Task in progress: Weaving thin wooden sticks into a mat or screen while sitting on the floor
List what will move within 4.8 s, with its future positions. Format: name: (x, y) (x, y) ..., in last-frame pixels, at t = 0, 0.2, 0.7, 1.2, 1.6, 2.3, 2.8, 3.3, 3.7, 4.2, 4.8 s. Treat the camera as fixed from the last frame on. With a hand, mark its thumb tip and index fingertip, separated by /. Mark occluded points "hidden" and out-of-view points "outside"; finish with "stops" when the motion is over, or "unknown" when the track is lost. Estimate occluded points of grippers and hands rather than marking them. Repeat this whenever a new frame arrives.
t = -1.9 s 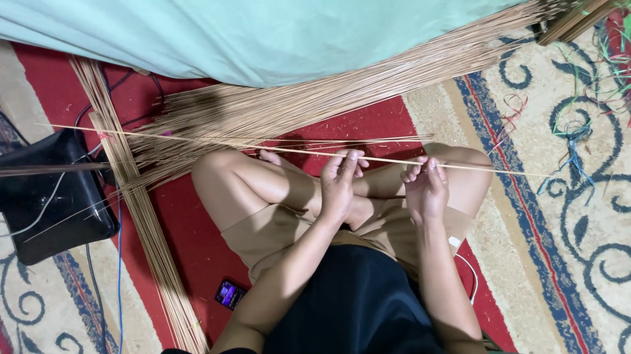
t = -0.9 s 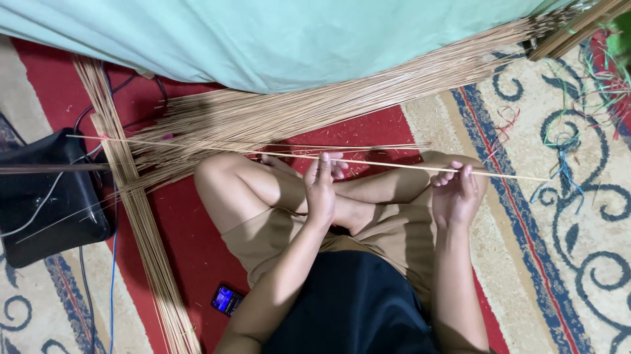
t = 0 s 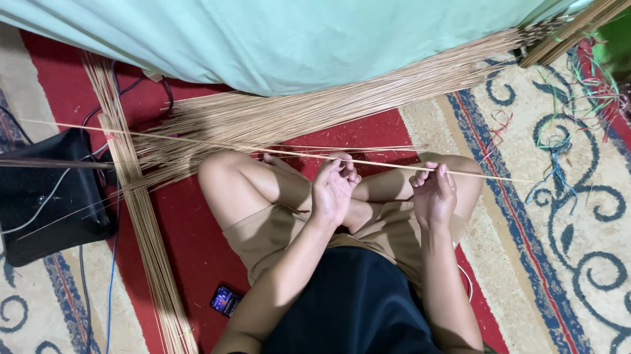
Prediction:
long thin wooden stick: (280, 152) (280, 153) (290, 158) (301, 159) (314, 158) (255, 156) (287, 156) (260, 160) (270, 152) (305, 155) (266, 153)
left hand: (336, 161)/(348, 157) (340, 161)/(348, 157) (340, 165)/(351, 156) (349, 165)/(359, 154) (351, 159)/(358, 152) (353, 159)/(363, 157) (317, 152)/(327, 149) (330, 156)/(339, 154) (333, 154)/(343, 152) (304, 150)/(320, 148) (347, 160)/(351, 159)
right hand: (444, 167)/(429, 162) (443, 168)/(427, 163) (438, 170)/(422, 166) (446, 170)/(430, 166) (453, 168)/(440, 164) (444, 167)/(431, 164) (485, 166)/(474, 163) (453, 166)/(441, 162) (443, 163)/(432, 158) (464, 162)/(449, 160) (398, 166)/(384, 162)

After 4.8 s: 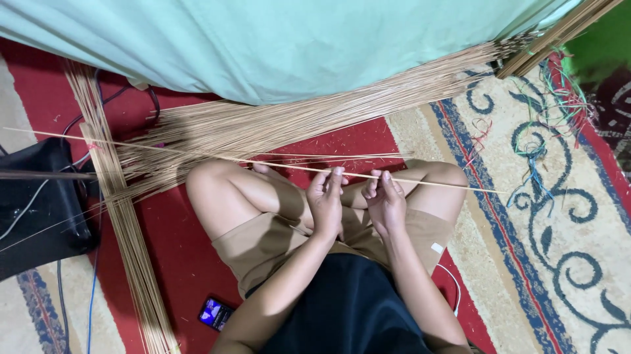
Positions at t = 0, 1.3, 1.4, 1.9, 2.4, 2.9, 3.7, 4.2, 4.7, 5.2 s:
long thin wooden stick: (256, 162) (265, 157) (232, 162) (265, 162) (275, 153) (266, 147) (240, 163) (234, 152) (246, 152) (228, 158)
left hand: (337, 168)/(342, 167) (310, 156)/(318, 154) (336, 163)/(346, 161) (300, 157)/(312, 155) (324, 158)/(339, 159) (331, 153)/(346, 156) (350, 162)/(357, 163) (351, 160)/(358, 160) (313, 152)/(322, 151) (332, 159)/(342, 159)
right hand: (387, 173)/(373, 169) (441, 167)/(432, 163) (407, 168)/(397, 164) (469, 172)/(457, 170) (396, 177)/(386, 174) (416, 173)/(405, 169) (414, 170)/(402, 166) (411, 172)/(401, 167) (456, 169)/(445, 164) (424, 170)/(413, 165)

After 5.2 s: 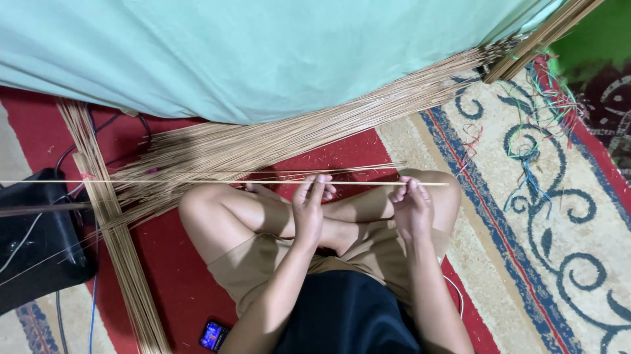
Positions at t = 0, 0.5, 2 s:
long thin wooden stick: (217, 181) (222, 182) (242, 190)
left hand: (321, 176)/(331, 176) (343, 180)/(350, 181) (300, 182)/(313, 184)
right hand: (415, 180)/(404, 176) (385, 185)/(375, 181) (405, 187)/(389, 182)

